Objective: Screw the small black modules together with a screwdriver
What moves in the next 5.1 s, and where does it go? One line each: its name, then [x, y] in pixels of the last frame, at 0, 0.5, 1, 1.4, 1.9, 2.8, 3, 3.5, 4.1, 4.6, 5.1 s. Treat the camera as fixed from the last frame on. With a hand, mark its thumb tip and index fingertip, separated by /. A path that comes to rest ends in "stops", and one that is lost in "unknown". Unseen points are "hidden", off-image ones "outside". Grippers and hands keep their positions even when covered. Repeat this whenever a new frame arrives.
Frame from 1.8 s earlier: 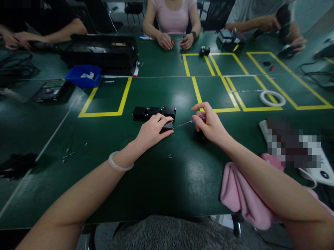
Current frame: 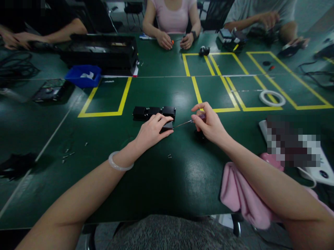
right hand: [191, 116]/[193, 113] [189, 115]/[196, 118] [190, 116]/[194, 120] [191, 116]/[192, 115] [191, 116]/[192, 116] [190, 116]/[191, 116] [191, 116]/[191, 115] [189, 116]/[195, 120] [190, 116]/[194, 120] [190, 116]/[192, 120] [192, 118]/[189, 115]

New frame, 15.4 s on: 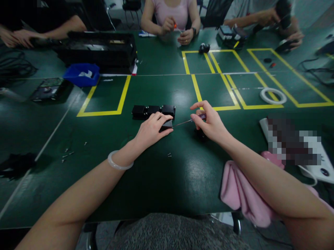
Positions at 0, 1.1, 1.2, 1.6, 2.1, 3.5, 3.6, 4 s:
right hand: [190, 116]/[192, 111] [188, 116]/[196, 118] [189, 115]/[196, 118] [189, 114]/[195, 116] stops

